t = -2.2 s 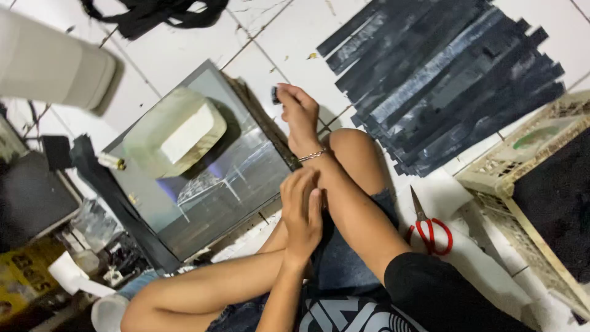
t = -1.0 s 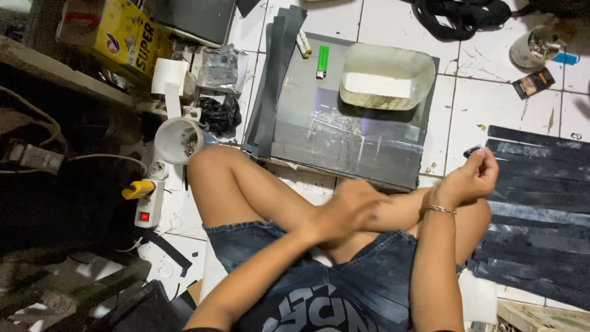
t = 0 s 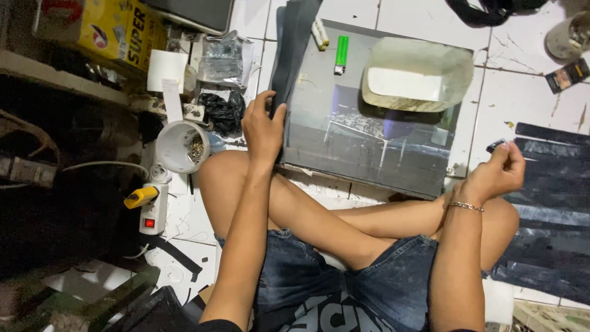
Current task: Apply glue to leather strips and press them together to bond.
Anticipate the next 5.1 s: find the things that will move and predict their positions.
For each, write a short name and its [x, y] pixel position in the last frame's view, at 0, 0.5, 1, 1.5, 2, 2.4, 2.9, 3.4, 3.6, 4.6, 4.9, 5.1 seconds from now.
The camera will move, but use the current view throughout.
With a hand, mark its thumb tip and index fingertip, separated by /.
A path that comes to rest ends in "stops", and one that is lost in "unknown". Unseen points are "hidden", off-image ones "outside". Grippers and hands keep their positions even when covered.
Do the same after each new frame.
small dark glue applicator: [496, 146] [494, 145] [496, 152] [496, 153] [494, 148] [490, 145] [502, 145] [472, 188] [481, 179] [500, 148] [470, 153] [476, 151]
dark glue-smeared leather strip: hidden hidden hidden hidden [295, 56] [292, 57] [276, 72] [416, 165] [442, 168] [398, 138] [404, 139] [405, 140]
left hand: [282, 109]/[273, 94] [277, 112]/[272, 102] [286, 114]/[276, 103] [285, 113]/[277, 105] [280, 111]/[277, 102] [293, 101]/[277, 91] [268, 99]/[266, 90] [384, 171]/[396, 162] [409, 177]/[427, 168] [368, 135]/[374, 131] [375, 134]/[380, 130] [374, 132]/[378, 127]
right hand: [504, 147]/[506, 140] [502, 148]/[504, 140] [507, 155]/[504, 148] [505, 155]/[505, 147] [505, 150]/[504, 143] [501, 146]/[500, 140] [510, 148]/[513, 139] [481, 183]/[473, 178] [492, 179]/[483, 169] [512, 149]/[507, 142] [484, 152]/[477, 146] [487, 150]/[481, 143]

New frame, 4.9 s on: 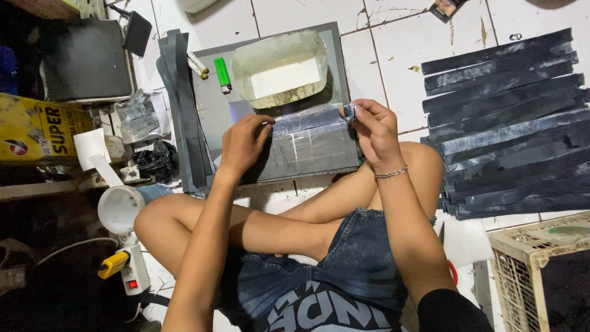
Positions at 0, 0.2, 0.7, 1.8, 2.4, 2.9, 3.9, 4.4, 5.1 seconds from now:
small dark glue applicator: [348, 113] [350, 110] [363, 107] [353, 106] [291, 74] [286, 74] hidden hidden hidden
dark glue-smeared leather strip: [290, 123] [290, 124] [282, 127] [275, 125] [269, 125] [270, 125] [270, 128] [273, 125] [276, 124]
left hand: [269, 128]/[272, 123] [266, 127]/[269, 121] [274, 144]/[274, 129] stops
right hand: [357, 108]/[352, 104] [356, 105]/[352, 100] [372, 101]/[368, 97] [355, 101]/[354, 101] [294, 69]/[294, 69] [285, 65]/[287, 68] [324, 118]/[325, 117] [299, 119]/[299, 118] [354, 101]/[352, 102]

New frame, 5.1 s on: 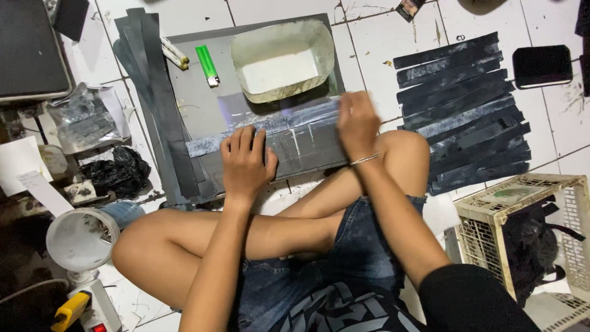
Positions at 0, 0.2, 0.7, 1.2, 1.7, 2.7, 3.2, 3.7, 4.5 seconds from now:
dark glue-smeared leather strip: [271, 125] [270, 127] [267, 128] [269, 127] [265, 129] [265, 127] [260, 129] [269, 125] [283, 122]
left hand: [267, 148]/[263, 131] [267, 148]/[262, 131] [266, 148]/[262, 132] [266, 147]/[263, 131] [265, 148]/[262, 132] [262, 146]/[258, 130] [262, 146]/[258, 131] [262, 147]/[262, 130] [275, 148]/[279, 130]
right hand: [345, 99]/[344, 100] [352, 93]/[352, 93] [308, 114]/[305, 119] [340, 111]/[342, 111] [347, 95]/[347, 97] [288, 117]/[288, 116] [317, 100]/[317, 99] [354, 100]/[353, 103] [358, 95]/[355, 92]

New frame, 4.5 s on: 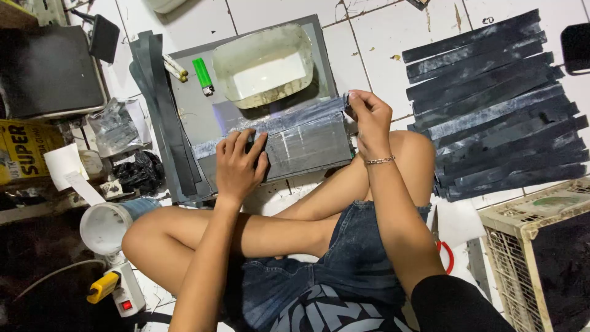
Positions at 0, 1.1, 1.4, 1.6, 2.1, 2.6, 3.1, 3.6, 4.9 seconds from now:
small dark glue applicator: [348, 101] [363, 95] [369, 93] [372, 92] [370, 89] [263, 69] [273, 75] [260, 80] hidden
dark glue-smeared leather strip: [272, 125] [289, 121] [292, 119] [283, 122] [284, 119] [273, 121] [259, 129] [260, 128] [254, 129]
left hand: [263, 150]/[266, 134] [263, 152]/[263, 134] [264, 152]/[265, 134] [264, 151]/[264, 134] [260, 147]/[263, 131] [261, 148]/[260, 131] [259, 151]/[254, 133] [260, 152]/[253, 134] [240, 150]/[240, 138]
right hand: [352, 97]/[350, 93] [364, 94]/[364, 88] [372, 92]/[373, 87] [376, 89]/[375, 85] [379, 84]/[374, 83] [270, 70]/[263, 44] [278, 67]/[277, 71] [260, 81]/[263, 80] [301, 113]/[295, 112]

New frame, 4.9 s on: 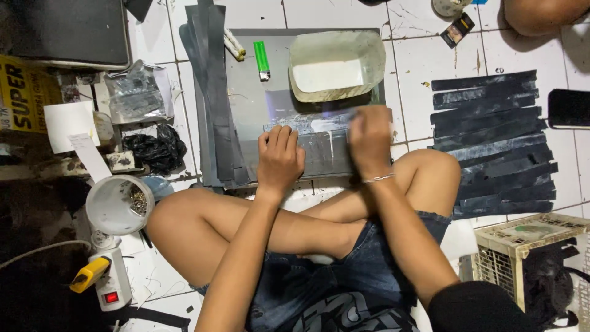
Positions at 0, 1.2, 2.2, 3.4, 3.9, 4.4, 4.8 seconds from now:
small dark glue applicator: hidden hidden [402, 114] [428, 114] [424, 111] [409, 112] [430, 116]
dark glue-smeared leather strip: [313, 124] [321, 122] [330, 121] [364, 117] [343, 123] [351, 123] [406, 118]
left hand: [294, 143]/[297, 131] [296, 143]/[300, 130] [299, 144]/[304, 132] [311, 147]/[317, 130] [308, 147]/[314, 129] [314, 149]/[319, 134] [400, 136]/[411, 117]
right hand: [360, 117]/[356, 115] [314, 130]/[311, 129] [402, 109]/[401, 108] [436, 109]/[434, 105] [431, 110]/[428, 106] [417, 111]/[414, 105] [439, 115]/[437, 107]

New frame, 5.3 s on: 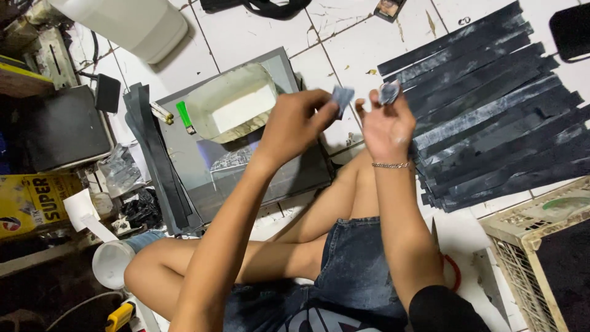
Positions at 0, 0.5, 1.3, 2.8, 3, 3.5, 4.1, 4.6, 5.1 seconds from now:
small dark glue applicator: [389, 92] [396, 93] [303, 129] [309, 132] [309, 132] [305, 133] [306, 130] [312, 130] [316, 108]
dark glue-smeared leather strip: [342, 100] [272, 153] [260, 149] [256, 151] [255, 152] [256, 151] [241, 152] [240, 154] [234, 155]
left hand: [336, 107]/[335, 108] [243, 163]/[246, 174] [234, 154]/[234, 161] [223, 165]/[216, 170] [222, 169]/[215, 173] [228, 161]/[220, 169] [182, 178]/[160, 178] [239, 174]/[238, 160] [238, 169]/[236, 156]
right hand: [398, 93]/[394, 87] [403, 92]/[405, 88] [302, 125]/[301, 119] [315, 126]/[311, 121] [316, 126]/[313, 121] [306, 130]/[304, 125] [310, 125]/[308, 121] [318, 125]/[316, 121] [321, 106]/[320, 97]

